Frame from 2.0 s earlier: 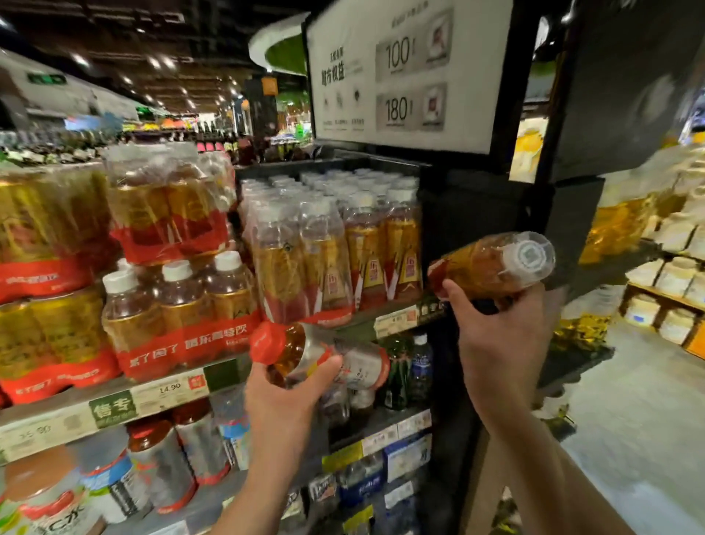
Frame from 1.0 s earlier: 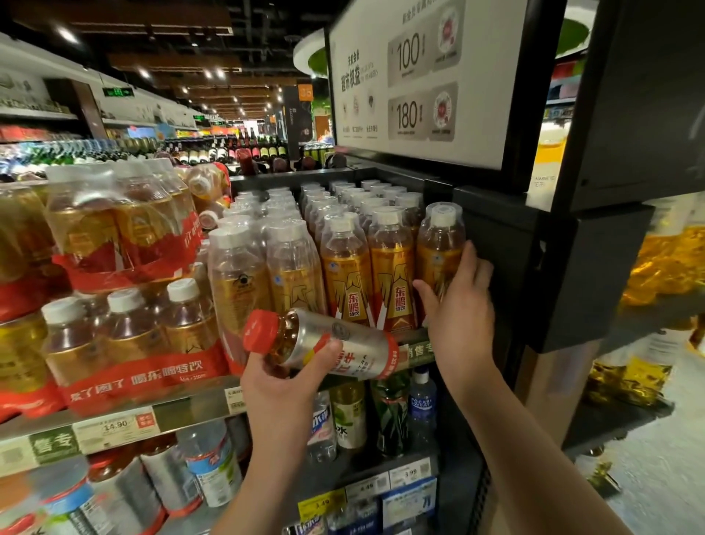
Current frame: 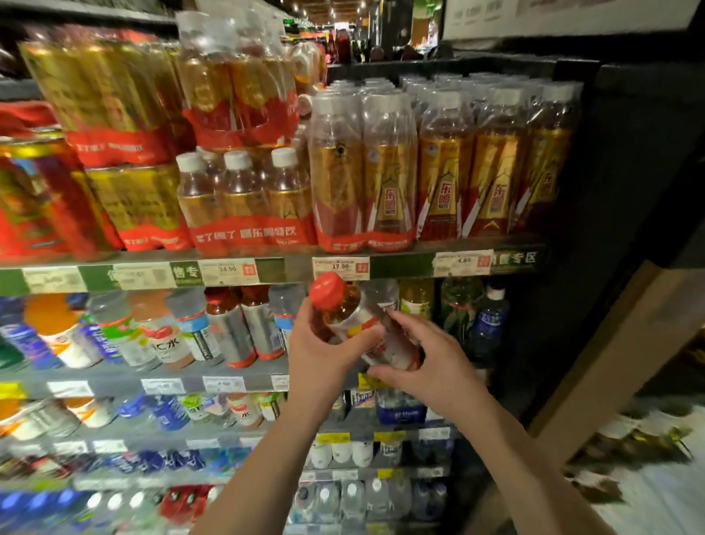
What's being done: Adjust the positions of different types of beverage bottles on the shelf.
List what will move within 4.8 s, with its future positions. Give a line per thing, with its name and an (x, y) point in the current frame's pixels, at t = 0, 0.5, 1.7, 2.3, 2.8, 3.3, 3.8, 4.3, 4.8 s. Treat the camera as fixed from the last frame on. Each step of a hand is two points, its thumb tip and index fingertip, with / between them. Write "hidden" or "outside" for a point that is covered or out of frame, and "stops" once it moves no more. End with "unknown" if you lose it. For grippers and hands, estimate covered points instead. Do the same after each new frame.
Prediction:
red-capped silver-label bottle: (363, 325) (358, 397) (321, 327) (332, 315) stops
clear electrolyte bottle with blue-green label: (287, 317) (287, 317) (229, 366) (206, 355) (170, 365) (170, 359) (131, 359) (140, 356) (184, 354)
red-capped silver-label bottle: (262, 322) (262, 322) (262, 322) (262, 322) (267, 320) (290, 320) stops
red-capped silver-label bottle: (229, 328) (229, 328) (229, 328) (229, 328) (229, 328) (229, 328) (236, 325) (264, 321) (265, 321)
left hand: (382, 328)/(347, 292) (303, 345)/(287, 336) (254, 366)/(225, 370) (233, 370)/(206, 355) (195, 387)/(172, 365) (196, 380)/(176, 361) (155, 375)/(136, 361) (165, 379)/(146, 359) (205, 377)/(190, 355)
right hand: (369, 369)/(382, 310) (341, 430)/(369, 397) (312, 342)/(334, 330) (319, 337)/(348, 320) (248, 340)/(285, 320) (277, 342)/(302, 330) (218, 342)/(252, 322) (246, 345)/(279, 329) (207, 389)/(221, 356)

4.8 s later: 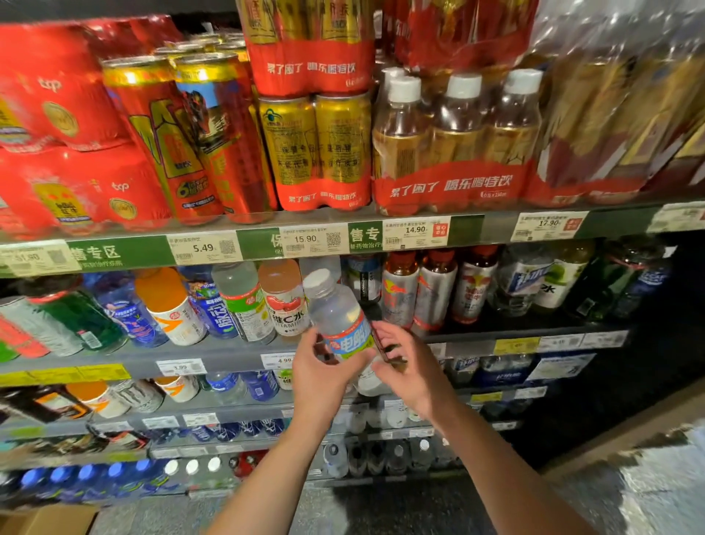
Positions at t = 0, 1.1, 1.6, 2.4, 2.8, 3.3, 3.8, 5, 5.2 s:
clear electrolyte bottle with blue-green label: (344, 328) (367, 292) (365, 296) (372, 298) stops
peach-colored vitamin drink bottle: (284, 298) (280, 298) (282, 299) (289, 296) (289, 298) (267, 318) (238, 400) (238, 437) (228, 438)
left hand: (372, 352)/(342, 328) (292, 310)/(264, 305) (311, 307)/(266, 300) (312, 306)/(279, 300) (316, 308)/(284, 303) (295, 321)/(273, 324) (264, 413)/(241, 396) (259, 450)/(242, 436) (249, 452)/(232, 436)
right hand: (367, 363)/(370, 328) (346, 319)/(368, 301) (342, 324)/(390, 294) (362, 331)/(370, 320) (366, 342)/(373, 333) (352, 345)/(358, 336) (339, 405)/(347, 404) (270, 397)/(287, 380) (270, 393)/(288, 380)

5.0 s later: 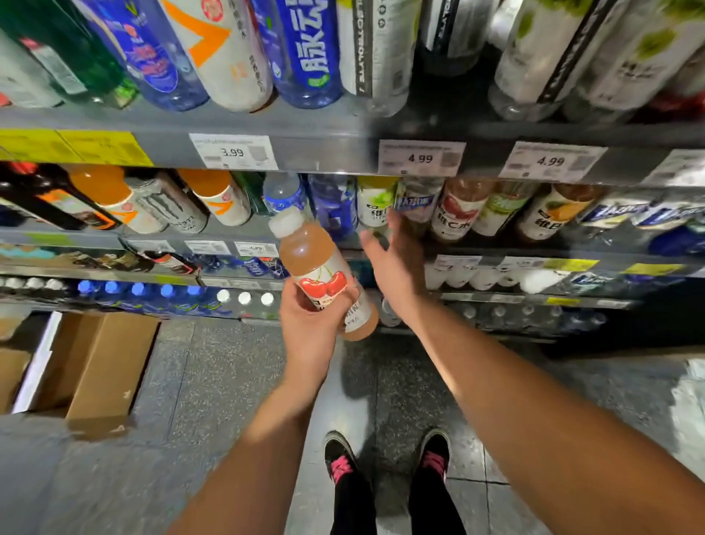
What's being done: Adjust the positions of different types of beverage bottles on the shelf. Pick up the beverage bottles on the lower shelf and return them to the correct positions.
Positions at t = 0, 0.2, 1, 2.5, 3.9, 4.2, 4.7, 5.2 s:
peach-colored vitamin drink bottle: (325, 276) (311, 275) (247, 282) (313, 250) (345, 211) stops
blue Mizone bottle: (334, 204) (334, 204) (334, 204) (397, 249) (370, 283) (255, 302) (51, 299) (13, 272)
left hand: (351, 296)/(327, 275) (337, 296)/(313, 274) (269, 295)/(245, 281) (336, 269)/(311, 250) (328, 269)/(335, 279) (279, 331)/(251, 304) (70, 312)/(60, 292) (39, 276)/(21, 264)
right hand: (361, 230)/(382, 211) (359, 225)/(382, 211) (269, 230)/(293, 219) (367, 269)/(396, 258) (348, 322)/(377, 295) (237, 348)/(267, 312) (53, 344)/(96, 294) (60, 232)/(113, 203)

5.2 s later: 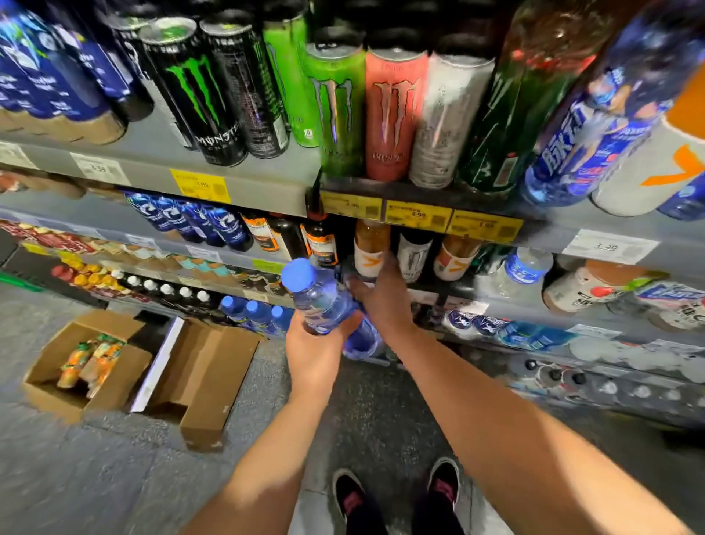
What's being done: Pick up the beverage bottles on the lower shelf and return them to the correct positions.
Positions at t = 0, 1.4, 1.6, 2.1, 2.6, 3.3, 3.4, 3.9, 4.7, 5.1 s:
blue Mizone bottle: (328, 309) (364, 246) (368, 243) (369, 241) (370, 251) stops
orange drink bottle with white V label: (370, 252) (429, 332) (425, 321) (423, 305) (475, 301) (571, 237) (591, 230) (600, 213) (695, 216) outside
blue Mizone bottle with cartoon label: (689, 199) (689, 199) (689, 199) (689, 199) (689, 199) (689, 199) (700, 161) (692, 150) outside outside
left hand: (355, 316)/(332, 301) (385, 245)/(354, 234) (390, 246)/(354, 230) (391, 252)/(360, 238) (489, 319)/(473, 288) (664, 252)/(638, 216) (703, 238)/(671, 213) outside/(675, 187) outside outside
right hand: (347, 274)/(379, 252) (403, 344)/(428, 328) (399, 331)/(427, 316) (398, 316)/(427, 298) (447, 319)/(479, 299) outside outside outside outside outside

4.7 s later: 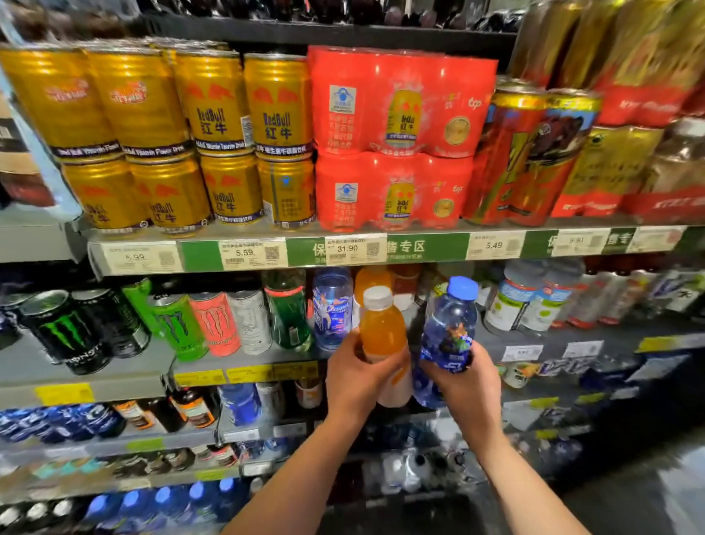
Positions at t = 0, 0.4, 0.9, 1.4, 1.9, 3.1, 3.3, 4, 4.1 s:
orange drink bottle with white V label: (384, 344) (408, 309) (402, 297) (411, 311) stops
blue Mizone bottle with cartoon label: (446, 342) (488, 370) (501, 360) (475, 382) (346, 430) (251, 437) (272, 407) (272, 396) (273, 395)
white Monster can: (272, 399) (272, 399) (272, 399) (272, 399) (272, 399) (298, 411) (316, 433) (328, 445) (329, 443)
left hand: (409, 349)/(382, 339) (443, 307)/(402, 305) (443, 294)/(394, 287) (476, 359)/(466, 364) (374, 455)/(341, 430) (267, 442)/(242, 432) (286, 420)/(266, 415) (287, 393)/(261, 388) (289, 390)/(266, 389)
right hand: (425, 364)/(437, 352) (475, 395)/(494, 371) (506, 390)/(513, 369) (484, 415)/(483, 381) (350, 474)/(346, 438) (280, 418)/(298, 400) (300, 441)/(314, 425) (312, 462)/(326, 436) (313, 463)/(326, 436)

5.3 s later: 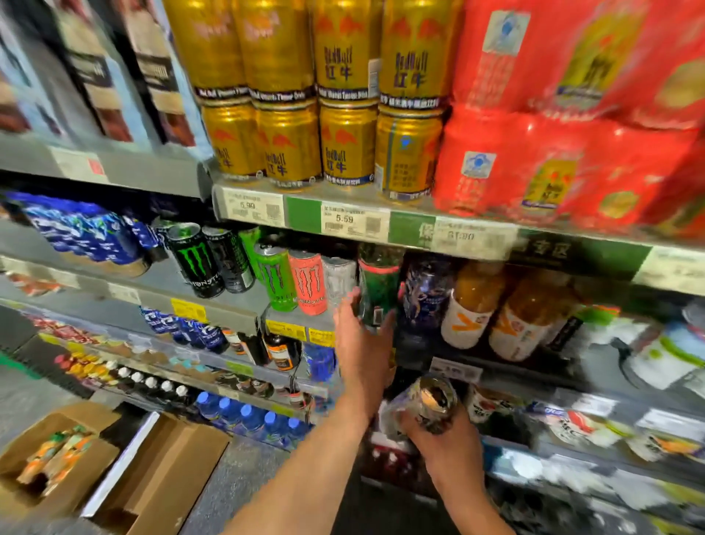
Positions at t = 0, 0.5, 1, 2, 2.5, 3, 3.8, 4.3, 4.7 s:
white Monster can: (420, 407) (461, 409) (446, 369) (377, 296) stops
green-label bottle with red ring: (378, 287) (381, 278) (351, 308) (253, 321) (273, 341) (296, 399) (301, 414) (312, 416) (358, 406)
orange drink bottle with white V label: (382, 371) (382, 371) (382, 371) (382, 371) (382, 371) (382, 371) (383, 366) (384, 374) (408, 412)
left hand: (391, 316)/(366, 295) (406, 283)/(370, 274) (380, 322)/(328, 298) (263, 341)/(237, 310) (288, 360)/(258, 333) (320, 414)/(283, 387) (320, 437)/(297, 413) (325, 437)/(307, 408) (368, 425)/(349, 406)
right hand: (396, 416)/(421, 401) (442, 429)/(465, 404) (418, 382)/(440, 358) (344, 290)/(377, 288) (362, 347)/(374, 345) (373, 380)/(390, 377) (363, 361)/(393, 354) (367, 372)/(395, 371) (387, 418)/(406, 409)

